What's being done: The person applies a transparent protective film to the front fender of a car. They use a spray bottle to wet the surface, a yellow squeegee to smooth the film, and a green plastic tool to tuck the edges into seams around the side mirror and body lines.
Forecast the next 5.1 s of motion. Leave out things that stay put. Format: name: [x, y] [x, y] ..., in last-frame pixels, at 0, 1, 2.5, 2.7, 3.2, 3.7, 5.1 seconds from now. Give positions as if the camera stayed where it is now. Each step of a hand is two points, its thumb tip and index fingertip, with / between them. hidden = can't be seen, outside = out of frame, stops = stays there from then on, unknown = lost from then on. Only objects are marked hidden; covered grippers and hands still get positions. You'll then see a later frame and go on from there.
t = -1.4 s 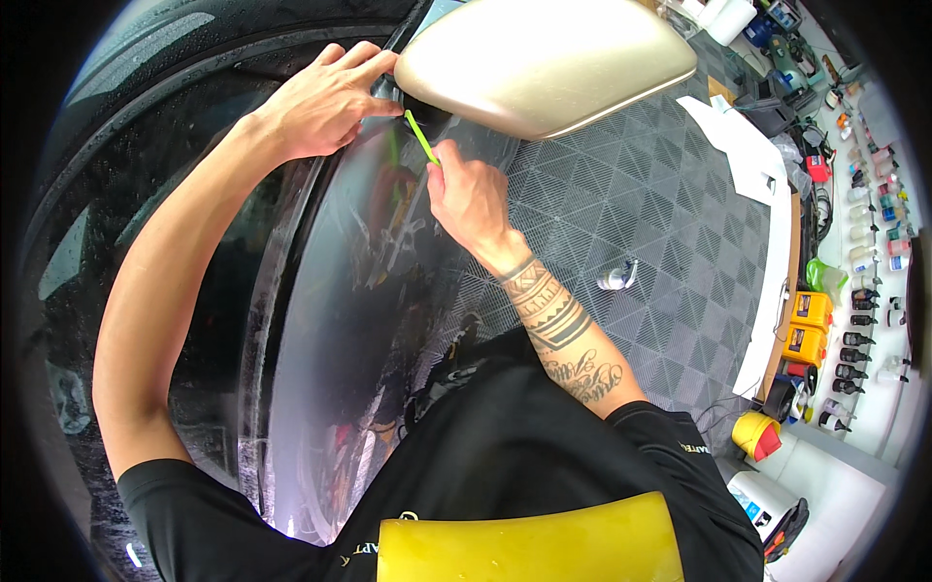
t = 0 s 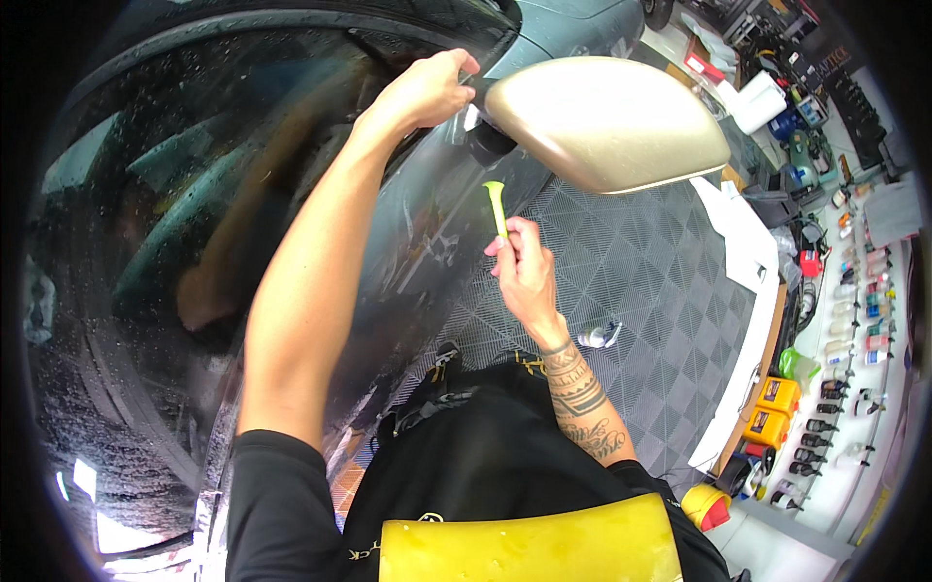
green plastic tucking tool: [499, 214] [459, 433] hidden hidden hidden hidden hidden
yellow squeegee: [530, 547] [639, 476] hidden hidden hidden hidden hidden
slim metal utility knife: hidden hidden hidden hidden [758, 290] [806, 289] [774, 323]
left hand: [468, 89]/[470, 71] [452, 450]/[451, 440] [486, 392]/[477, 395] [686, 319]/[682, 294] [775, 252]/[776, 257] [802, 299]/[797, 307] [778, 322]/[762, 326]
right hand: [498, 240]/[505, 226] [690, 449]/[673, 459] [810, 334]/[804, 322] [870, 284]/[864, 276] [756, 301]/[756, 290] [822, 288]/[814, 280] [765, 344]/[762, 341]

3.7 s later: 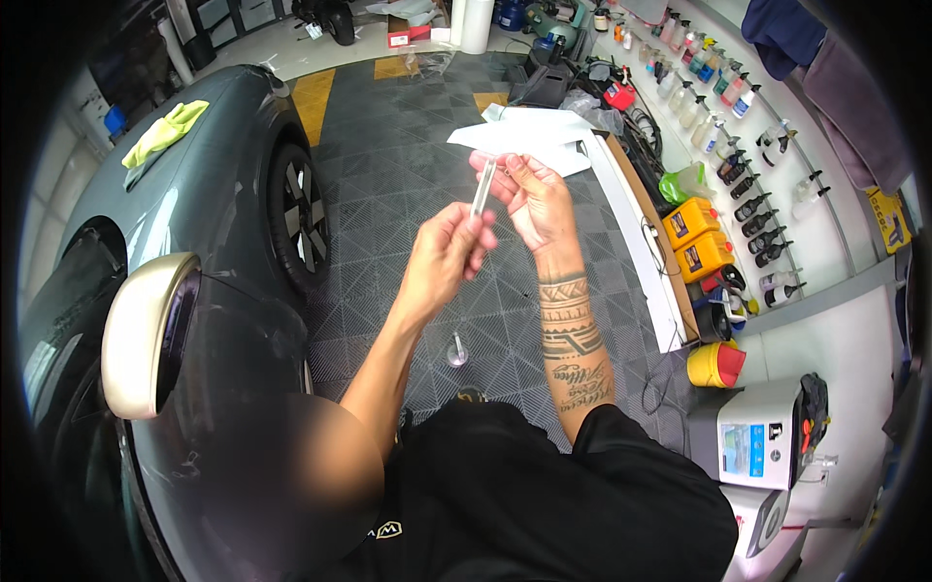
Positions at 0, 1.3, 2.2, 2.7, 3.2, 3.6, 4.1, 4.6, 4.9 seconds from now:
slim metal utility knife: [482, 191] [539, 236] [125, 224] [96, 315] [90, 300] [113, 275] [141, 249] [166, 235] [149, 257]
left hand: [474, 215]/[488, 225] [539, 231]/[530, 251] [93, 251]/[98, 241] [86, 331]/[85, 326] [90, 290]/[78, 290] [141, 386]/[117, 390] [137, 416]/[111, 398] [128, 440]/[120, 415] [148, 439]/[134, 425]
right hand: [516, 158]/[498, 163] [584, 243]/[580, 242] [181, 166]/[173, 164] [115, 242]/[103, 250] [100, 261]/[106, 267] [134, 222]/[137, 243] [140, 248]/[159, 265] [171, 236]/[183, 263] [154, 267]/[164, 276]

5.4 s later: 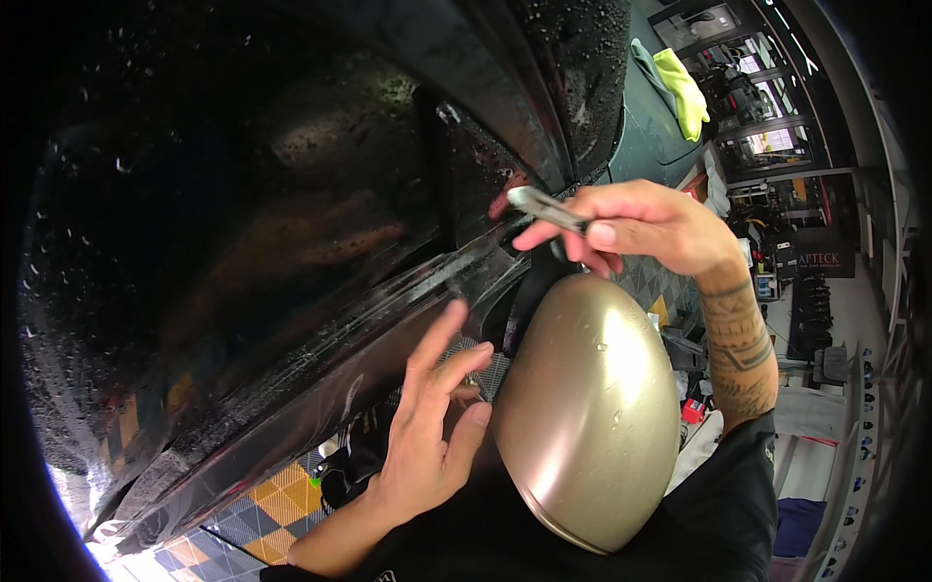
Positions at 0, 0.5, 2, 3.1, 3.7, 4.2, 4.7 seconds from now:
slim metal utility knife: [556, 214] [538, 234] [545, 208] [556, 193] [621, 183] [582, 238] [534, 242]
left hand: [485, 405]/[483, 342] [484, 373]/[476, 300] [410, 366]/[472, 265] [399, 373]/[466, 274] [466, 330]/[475, 286] [452, 427]/[450, 344] [477, 394]/[489, 332]
right hand: [587, 234]/[576, 259] [569, 246]/[568, 263] [525, 251]/[533, 246] [540, 231]/[554, 224] [655, 234]/[628, 208] [609, 228]/[609, 220] [584, 224]/[563, 215]

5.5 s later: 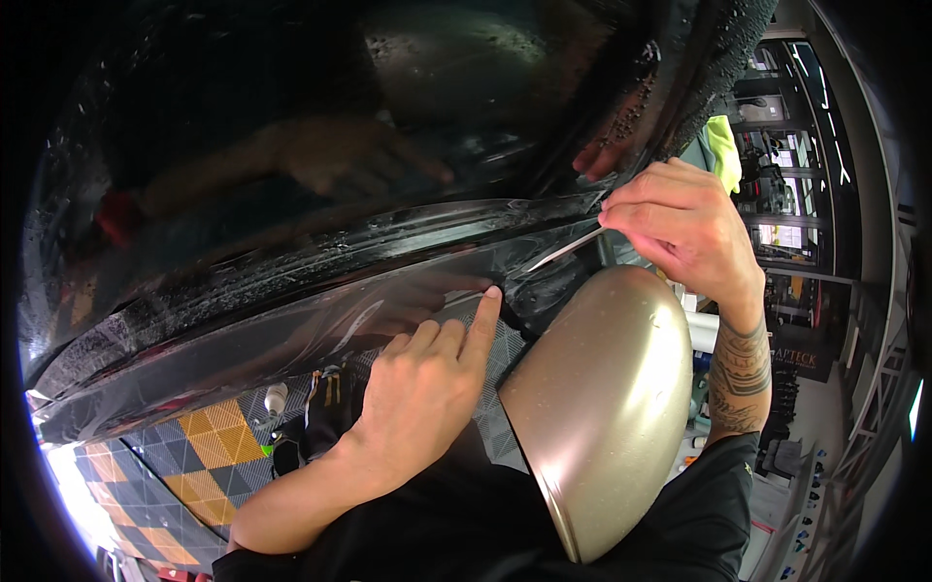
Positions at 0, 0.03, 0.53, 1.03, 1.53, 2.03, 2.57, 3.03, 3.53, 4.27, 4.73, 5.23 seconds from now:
slim metal utility knife: [568, 247] [568, 247] [566, 247] [568, 245] [572, 241] [578, 236] [586, 242] [591, 235] [607, 231] [597, 221] hidden hidden
left hand: [452, 372]/[490, 291] [452, 372]/[490, 291] [453, 372]/[491, 290] [452, 369]/[496, 285] [448, 370]/[493, 285] [447, 369]/[495, 286] [461, 356]/[501, 282] [465, 351]/[501, 277] [457, 347]/[513, 258] [434, 230]/[497, 219] [471, 248]/[535, 206] [504, 240]/[567, 205]
right hand: [631, 229]/[616, 217] [630, 230]/[616, 218] [625, 232]/[613, 215] [630, 235]/[617, 215] [624, 222]/[623, 212] [628, 218]/[629, 210] [630, 230]/[637, 226] [631, 226]/[632, 217] [646, 222]/[646, 214] [665, 213]/[654, 211] [667, 212]/[653, 214] [662, 225]/[678, 232]

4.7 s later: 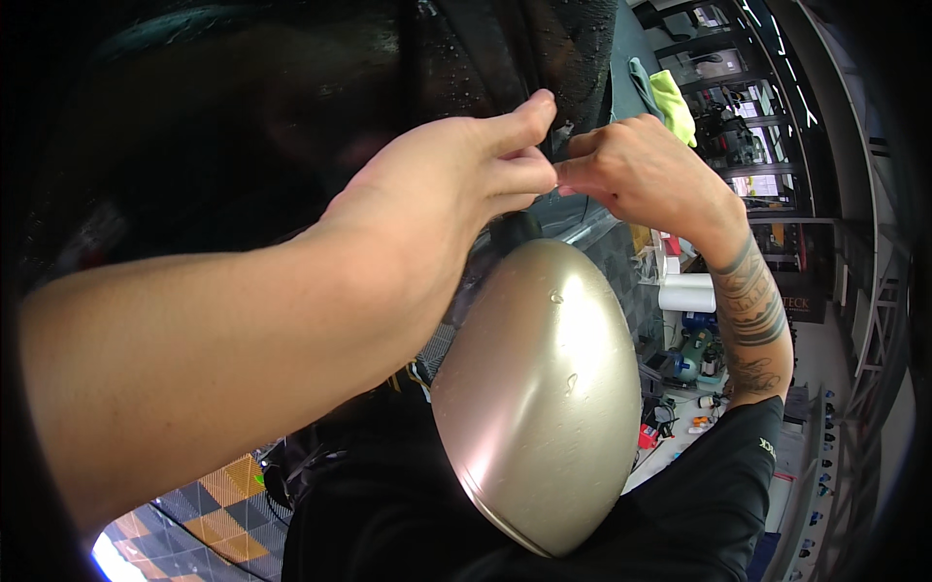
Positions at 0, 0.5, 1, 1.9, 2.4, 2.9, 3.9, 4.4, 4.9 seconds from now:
slim metal utility knife: hidden hidden hidden hidden [697, 179] [733, 204] [460, 259] [731, 242] [763, 489]
left hand: [378, 255]/[441, 199] [412, 239]/[480, 190] [442, 226]/[516, 185] [421, 248]/[507, 205] [503, 246]/[498, 238] [466, 251]/[469, 244] [396, 423]/[392, 430] [366, 510]/[368, 477] [263, 533]/[263, 528]
right hand: [594, 175]/[579, 181] [587, 190]/[608, 194] [581, 191]/[591, 188] [600, 179]/[632, 182] [705, 200]/[694, 203] [722, 226]/[697, 222] [479, 333]/[456, 319] [721, 286]/[683, 246] [758, 509]/[771, 491]

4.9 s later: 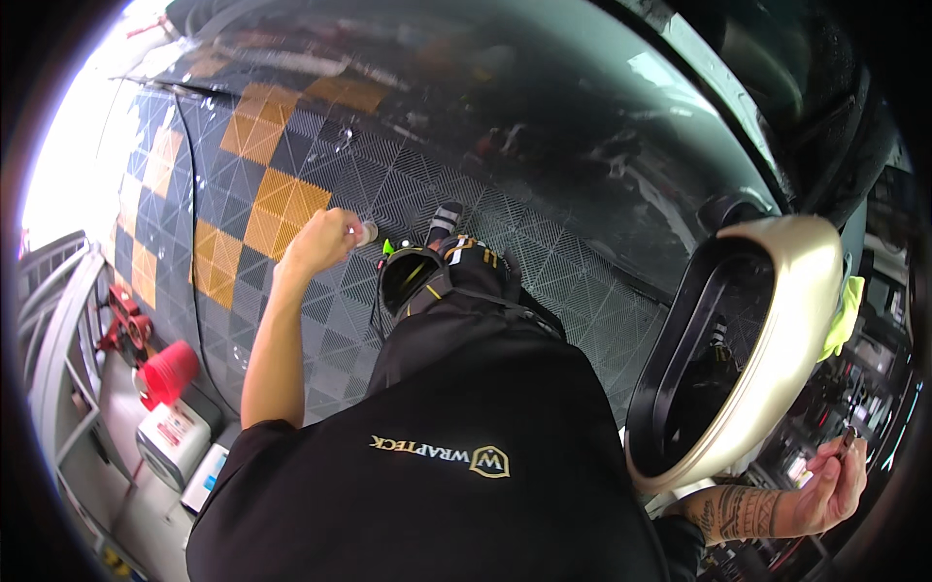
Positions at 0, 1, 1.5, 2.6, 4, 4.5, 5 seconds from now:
green plastic tucking tool: [387, 249] [349, 295] [405, 318] hidden [426, 371] [433, 364] [442, 355]
slim metal utility knife: [848, 439] [525, 549] [523, 416] hidden hidden [467, 345] [492, 355]
dark squeegee card: hidden hidden hidden hidden [391, 389] [402, 367] hidden
left hand: [354, 238]/[356, 237] [379, 320]/[380, 334] [406, 321]/[412, 316] [427, 340]/[428, 329] [380, 376]/[388, 366] [420, 367]/[420, 361] [373, 335]/[377, 328]
right hand: [834, 470]/[851, 444] [574, 551]/[579, 561] [535, 423]/[539, 421] [421, 341]/[417, 332] [436, 370]/[439, 358] [480, 351]/[479, 345] [540, 365]/[536, 361]

